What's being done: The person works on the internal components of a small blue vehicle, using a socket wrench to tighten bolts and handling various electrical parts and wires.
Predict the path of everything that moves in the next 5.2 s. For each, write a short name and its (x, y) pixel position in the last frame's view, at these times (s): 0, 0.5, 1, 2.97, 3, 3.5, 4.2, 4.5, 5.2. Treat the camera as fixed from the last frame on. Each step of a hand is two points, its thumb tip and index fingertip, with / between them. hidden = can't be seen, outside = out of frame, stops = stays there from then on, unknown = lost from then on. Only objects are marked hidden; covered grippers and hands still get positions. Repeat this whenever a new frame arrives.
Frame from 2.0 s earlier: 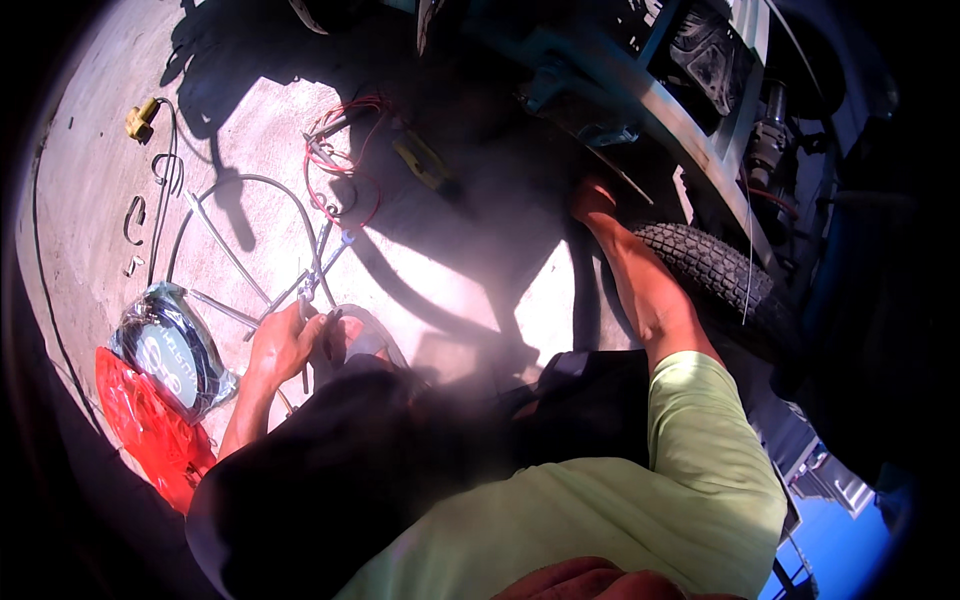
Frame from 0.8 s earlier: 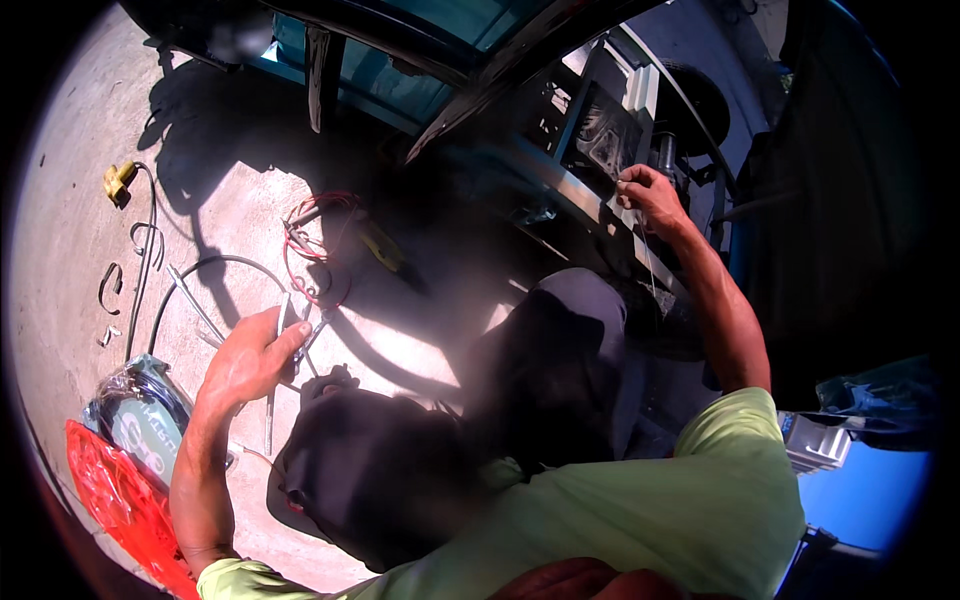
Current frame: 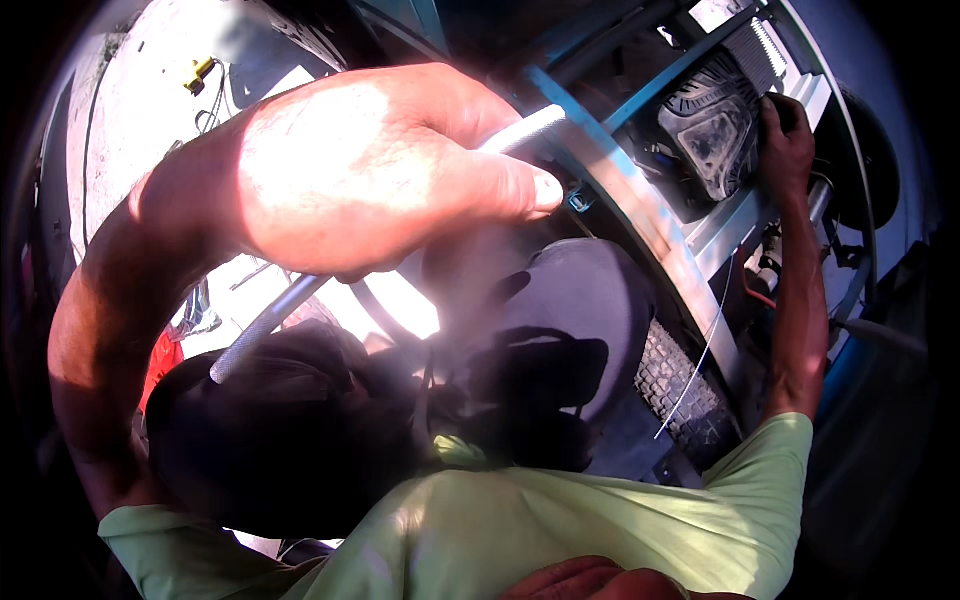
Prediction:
metal T-handle socket wrench: (387, 232) (607, 110) (739, 140) (715, 65) stops
left hand: (535, 185)/(497, 215) (560, 255)/(514, 233) (778, 140)/(751, 112) (725, 149)/(758, 144) stops
right hand: (765, 100)/(767, 93) (765, 99)/(767, 93) (791, 127)/(793, 128) (758, 132)/(751, 119) (757, 133)/(751, 120) (762, 138)/(751, 124) (743, 135)/(738, 125) (747, 135)/(740, 125) (742, 128)/(737, 124)

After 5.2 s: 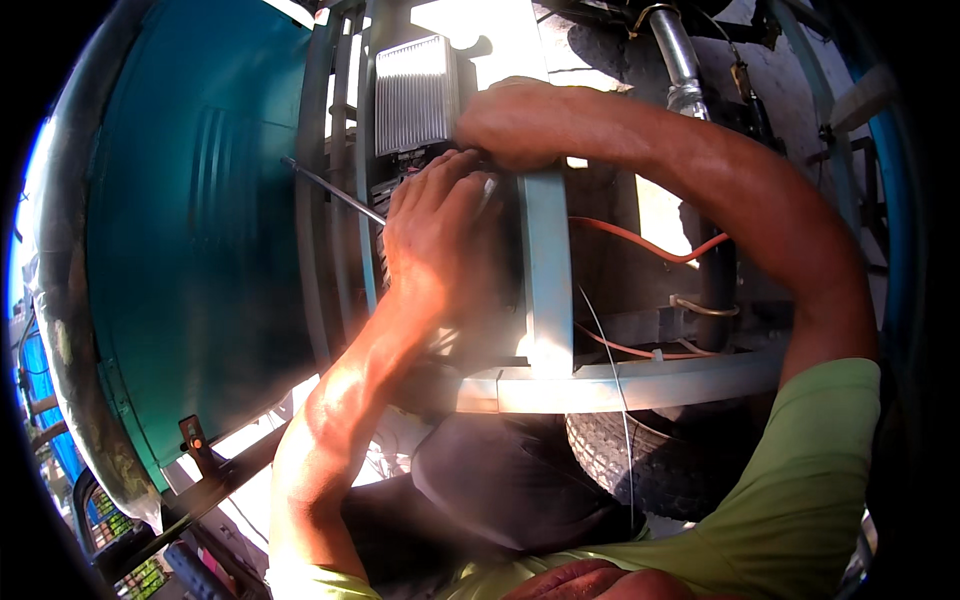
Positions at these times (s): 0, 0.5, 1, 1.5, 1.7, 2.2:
metal T-handle socket wrench: (367, 211) (367, 212) (364, 213) (354, 208) (353, 211) (191, 168)
left hand: (486, 205)/(487, 176) (486, 202)/(484, 175) (485, 198)/(478, 174) (471, 173)/(457, 165) (465, 172)/(451, 172) (111, 126)/(147, 67)
right hand: (495, 151)/(493, 150) (498, 149)/(493, 144) (516, 281)/(511, 259) (485, 315)/(488, 243) (481, 307)/(481, 233) (474, 287)/(465, 215)

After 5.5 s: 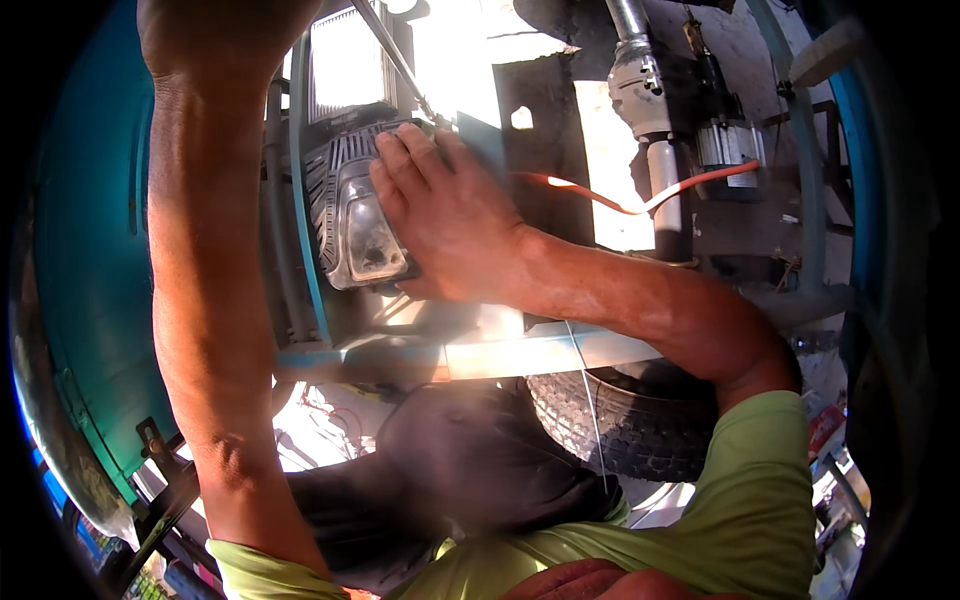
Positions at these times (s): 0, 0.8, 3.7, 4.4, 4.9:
metal T-handle socket wrench: (382, 37) (338, 40) (379, 29) (368, 16) (371, 16)

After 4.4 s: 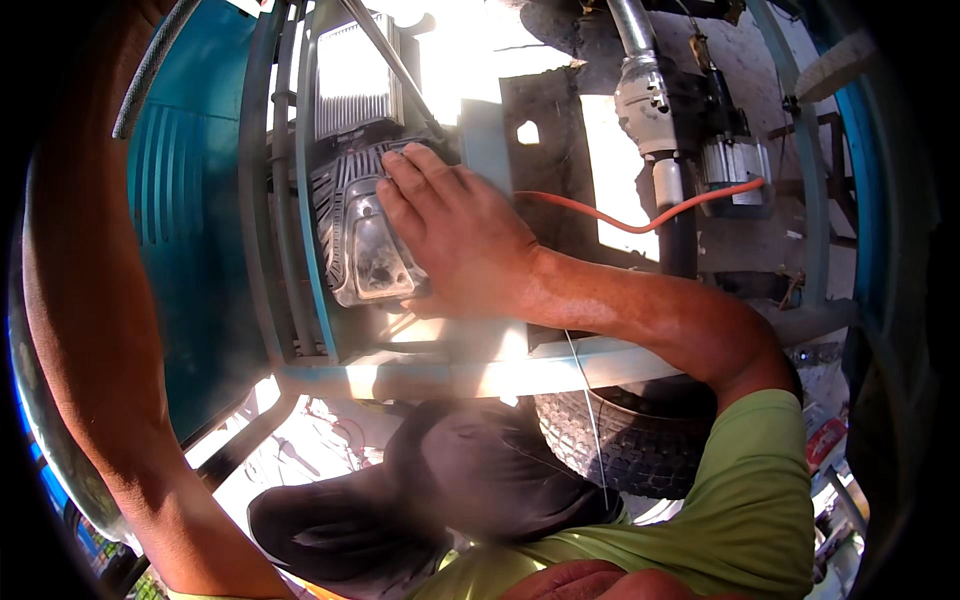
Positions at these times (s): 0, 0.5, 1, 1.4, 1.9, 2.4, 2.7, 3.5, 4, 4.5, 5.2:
metal T-handle socket wrench: (375, 36) (378, 36) (381, 36) (366, 38) (383, 53) (388, 24) (380, 28) (405, 32) (383, 33) (383, 46) (414, 88)

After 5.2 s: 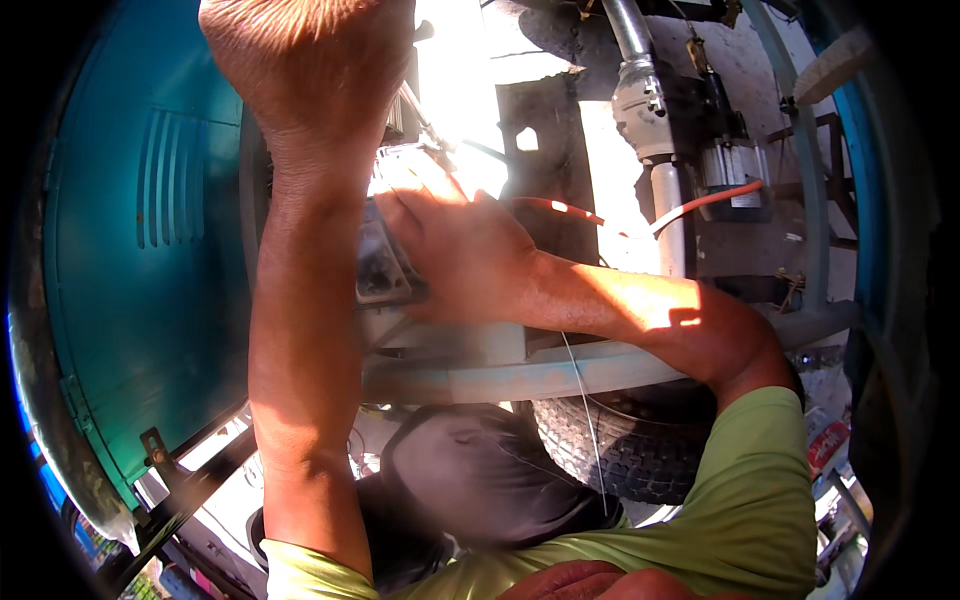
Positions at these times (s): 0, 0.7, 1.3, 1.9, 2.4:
metal T-handle socket wrench: (408, 93) (361, 39) (257, 46) (356, 252) (391, 275)
right hand: (408, 297)/(385, 195) (416, 297)/(390, 192) (411, 298)/(392, 190) (406, 291)/(392, 196) (430, 224)/(400, 154)

